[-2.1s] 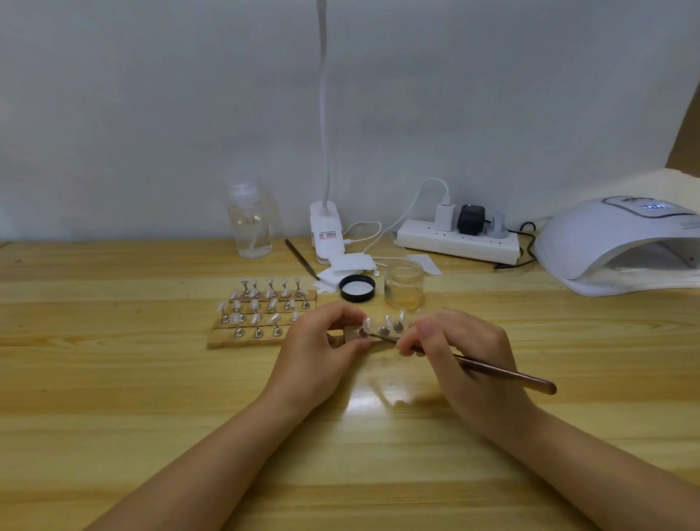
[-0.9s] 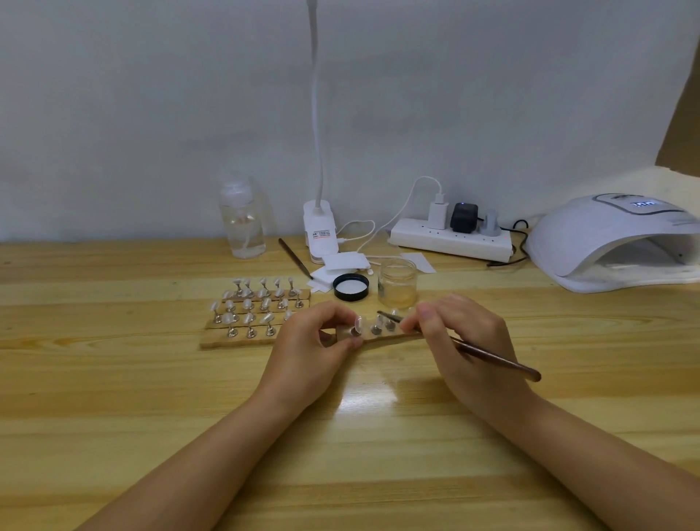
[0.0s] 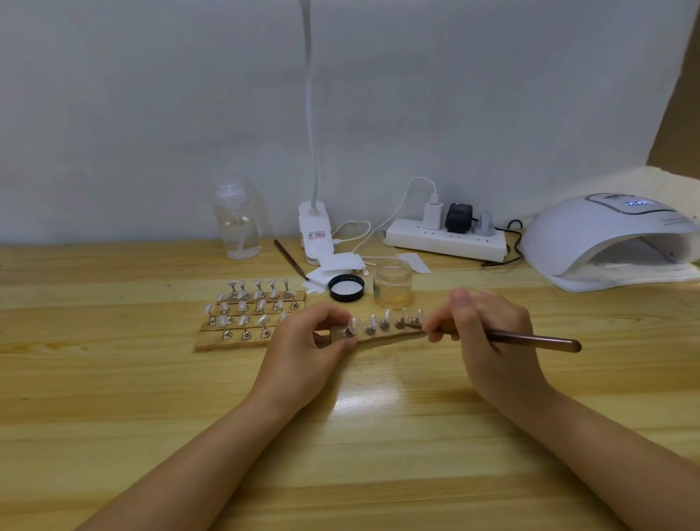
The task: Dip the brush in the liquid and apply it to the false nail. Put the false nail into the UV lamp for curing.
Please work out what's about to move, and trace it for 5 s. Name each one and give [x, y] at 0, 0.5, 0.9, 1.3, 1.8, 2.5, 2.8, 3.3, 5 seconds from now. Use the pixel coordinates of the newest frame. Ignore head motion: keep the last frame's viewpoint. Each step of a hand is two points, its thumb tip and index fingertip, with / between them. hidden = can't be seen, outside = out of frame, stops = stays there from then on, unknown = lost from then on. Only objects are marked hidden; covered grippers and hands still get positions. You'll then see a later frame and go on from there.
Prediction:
brown nail brush: [492, 336] [493, 328] [500, 325] [507, 324] [461, 312] [438, 337] stops
wooden holder with five false nails: [376, 334] [377, 332] [377, 332] [376, 333] [376, 330] [378, 325] [385, 318] [581, 272] [610, 279]
left hand: [356, 336]/[361, 324] [356, 337]/[359, 323] [355, 338]/[359, 322] [354, 337]/[359, 320] [355, 334]/[356, 310] [354, 332]/[355, 303] [359, 330]/[359, 297] [558, 269]/[549, 234] [594, 265]/[594, 223]
right hand: [459, 288]/[424, 325] [465, 282]/[431, 314] [475, 280]/[441, 317] [474, 279]/[444, 322] [443, 306]/[435, 278] [439, 313]/[416, 296] [430, 303]/[422, 302] [624, 259]/[610, 265] [657, 252]/[645, 247]

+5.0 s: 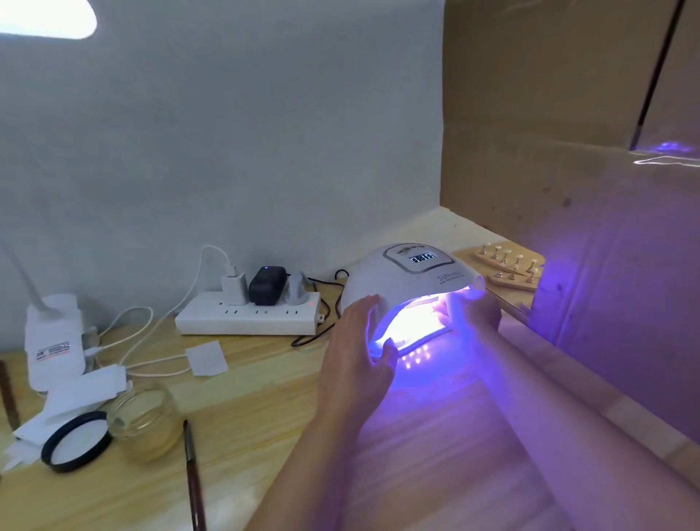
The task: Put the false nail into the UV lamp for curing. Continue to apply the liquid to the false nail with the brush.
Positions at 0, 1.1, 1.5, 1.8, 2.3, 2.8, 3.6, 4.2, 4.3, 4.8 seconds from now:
brown nail brush: [195, 487] [195, 487] [195, 487] [195, 487] [195, 487] [195, 487] [195, 487] [210, 508] [212, 506] [198, 385]
wooden holder with five false nails: [421, 328] hidden hidden hidden [402, 325] stops
left hand: [388, 336]/[381, 291] [383, 343]/[380, 299] [392, 324]/[387, 293] [366, 359]/[366, 308] outside outside outside outside outside outside
right hand: [451, 298]/[443, 293] [421, 246]/[407, 228] [440, 288]/[429, 310] [407, 332]/[398, 363] [39, 408]/[29, 494] outside [124, 521]/outside [187, 500]/[205, 520] [186, 492]/[207, 513] [177, 382]/[164, 393]

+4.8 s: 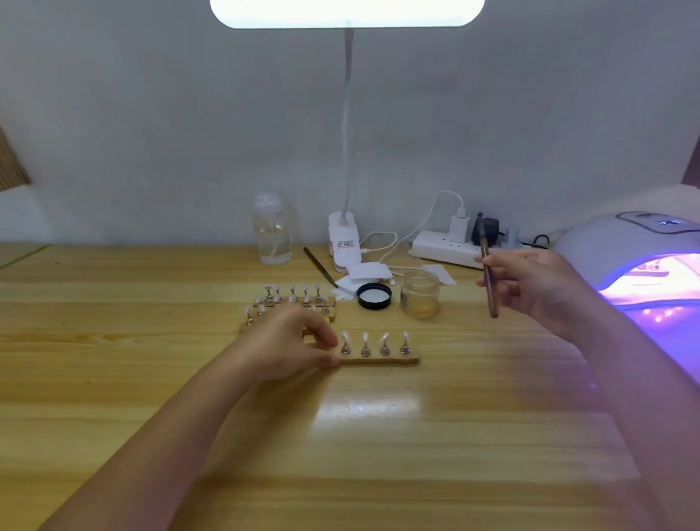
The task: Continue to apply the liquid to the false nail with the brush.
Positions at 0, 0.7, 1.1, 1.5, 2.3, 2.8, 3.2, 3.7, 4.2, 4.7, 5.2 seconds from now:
brown nail brush: [487, 266] [528, 259] [501, 238] [450, 240] [490, 251] [512, 256] [512, 290] [496, 333] [475, 344] stops
wooden holder with four false nails: [369, 356] [416, 341] [411, 340] stops
false nail on metal stand: [346, 344] [396, 331] [396, 330] [395, 330] [387, 326] [389, 327] [392, 329] [387, 330] [391, 336] stops
false nail on metal stand: [365, 345] [415, 331] [409, 328] stops
left hand: [345, 359]/[343, 343] [394, 338]/[393, 320] [408, 334]/[402, 332] [403, 331]/[402, 327] [397, 332]/[398, 325] [394, 332]/[397, 326] [398, 330]/[403, 325] [387, 332]/[394, 328] stops
right hand: [476, 260]/[473, 262] [533, 224]/[521, 243] [453, 217]/[459, 239] [406, 240]/[435, 259] [462, 223]/[468, 255] [489, 224]/[483, 255] [489, 249]/[454, 273] [453, 283]/[431, 313] [435, 304]/[407, 328] [432, 307]/[405, 328] [429, 304]/[408, 325]

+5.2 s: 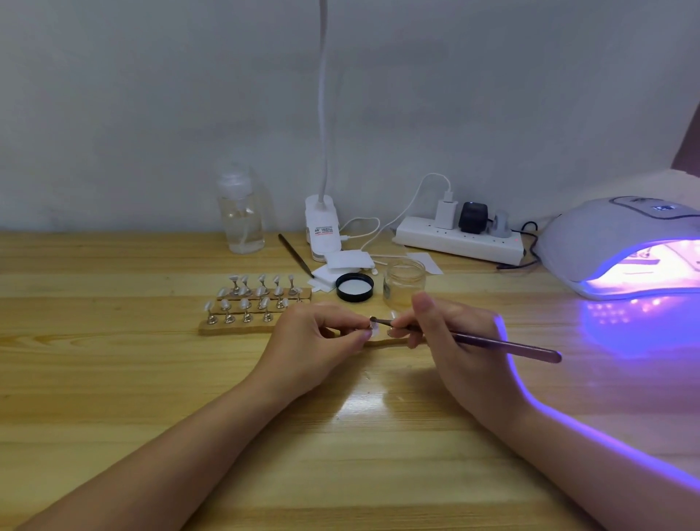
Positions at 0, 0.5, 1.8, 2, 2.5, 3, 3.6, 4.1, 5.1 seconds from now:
brown nail brush: [466, 338] [465, 338] [479, 338] [465, 335] [472, 342] [482, 338] [463, 343] [472, 347] [466, 343]
right hand: [417, 297]/[392, 321] [415, 297]/[391, 323] [429, 292]/[400, 333] [416, 284]/[391, 319] [421, 296]/[391, 337] [428, 288]/[401, 333] [416, 294]/[386, 318] [421, 301]/[390, 334] [413, 301]/[386, 337]

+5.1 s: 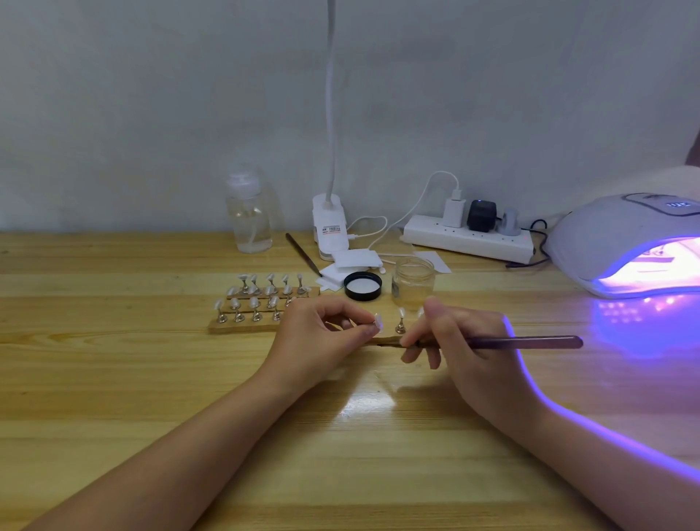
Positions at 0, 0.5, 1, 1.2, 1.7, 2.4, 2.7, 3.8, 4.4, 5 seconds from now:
right hand: [425, 300]/[397, 336] [425, 291]/[402, 321] [424, 299]/[397, 334] [419, 292]/[397, 319] [426, 291]/[403, 332] [426, 292]/[405, 324] [421, 291]/[401, 329] [430, 294]/[400, 316] [424, 298]/[396, 323] [420, 299]/[392, 321]

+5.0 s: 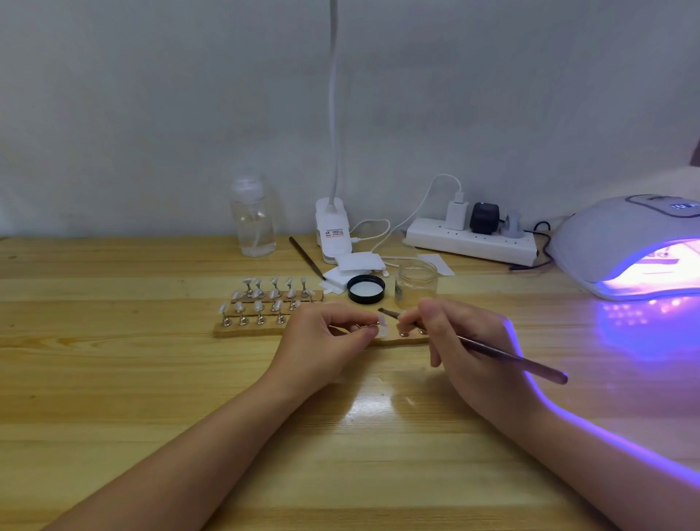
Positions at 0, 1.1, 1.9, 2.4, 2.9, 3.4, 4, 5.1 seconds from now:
brown nail brush: [472, 344] [485, 340] [480, 340] [485, 339] [481, 337] [492, 336] [492, 320] [439, 346]
left hand: [378, 328]/[391, 317] [384, 327]/[391, 319] [381, 325]/[389, 314] [380, 324]/[388, 317] [381, 324]/[388, 313] [380, 322]/[384, 314] [388, 326]/[380, 287] [390, 330]/[382, 296]
right hand: [422, 302]/[395, 324] [435, 293]/[403, 321] [435, 294]/[399, 325] [441, 292]/[403, 318] [425, 292]/[399, 326] [440, 288]/[409, 326] [441, 276]/[431, 277] [397, 327]/[400, 306]

